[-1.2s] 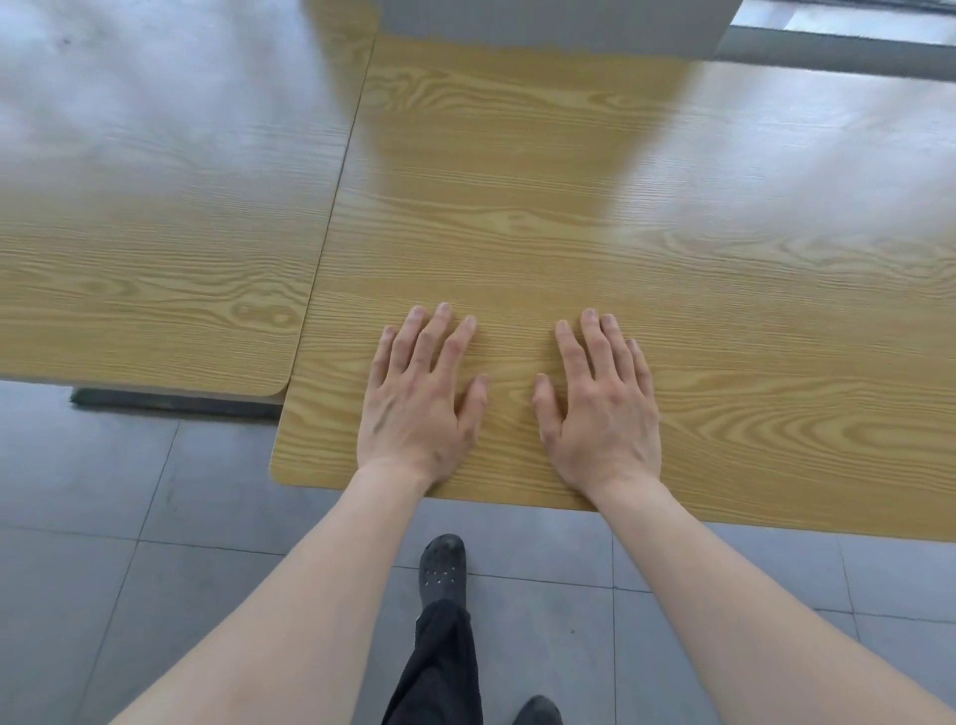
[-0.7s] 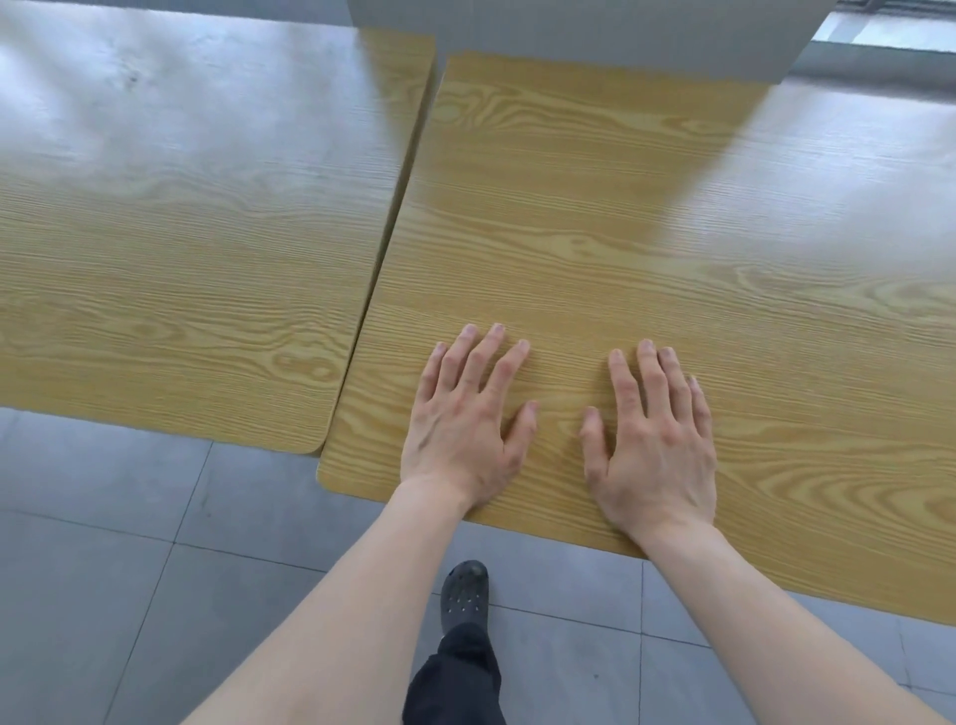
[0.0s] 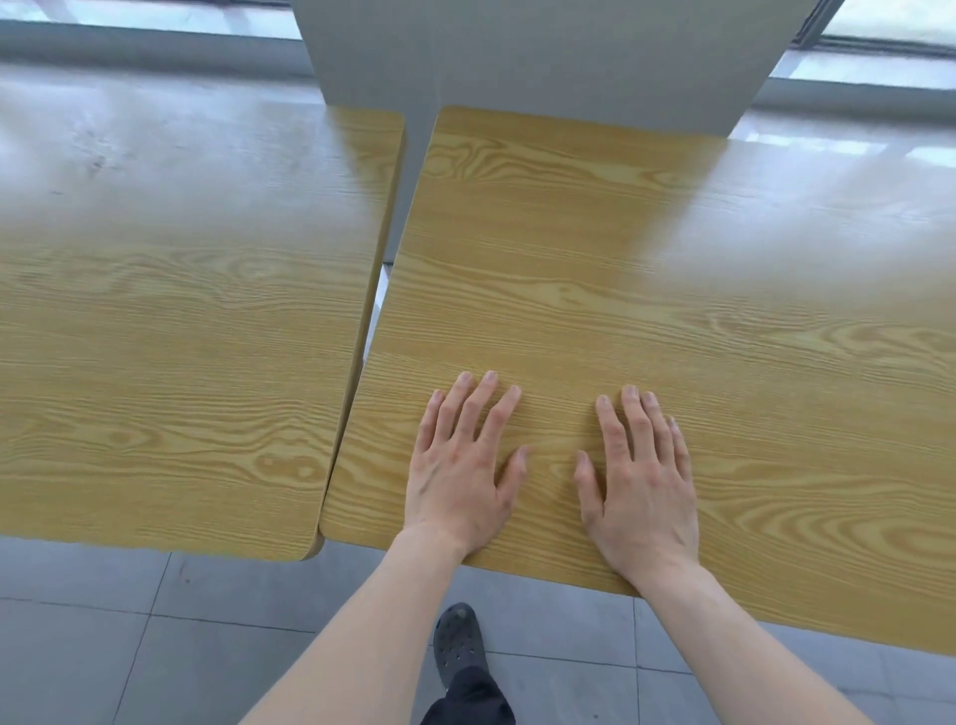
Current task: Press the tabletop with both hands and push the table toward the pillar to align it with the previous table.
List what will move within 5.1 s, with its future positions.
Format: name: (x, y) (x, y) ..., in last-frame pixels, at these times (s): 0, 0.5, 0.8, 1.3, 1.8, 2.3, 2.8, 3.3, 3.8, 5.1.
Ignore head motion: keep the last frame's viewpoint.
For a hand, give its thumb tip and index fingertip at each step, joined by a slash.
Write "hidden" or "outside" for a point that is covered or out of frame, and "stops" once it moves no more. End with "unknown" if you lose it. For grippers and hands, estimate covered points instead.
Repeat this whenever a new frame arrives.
yellow wood-grain table: (672, 344) (754, 322) (754, 322) (637, 311) (628, 317) (601, 306) (606, 316) (665, 323) (632, 359) (612, 348)
left hand: (522, 445)/(511, 387) (547, 264)/(533, 230) (558, 160)/(544, 135) (551, 128)/(531, 130) (555, 122)/(529, 142) (521, 129)/(492, 150) (520, 147)/(504, 114) (488, 255)/(470, 208) (481, 475)/(456, 408) (481, 463)/(457, 399)
right hand: (587, 453)/(612, 404) (658, 312)/(675, 288) (670, 194)/(688, 178) (590, 132)/(615, 147) (594, 131)/(626, 159) (557, 131)/(593, 161) (569, 148)/(595, 132) (543, 297)/(563, 269) (537, 465)/(573, 412) (533, 454)/(574, 403)

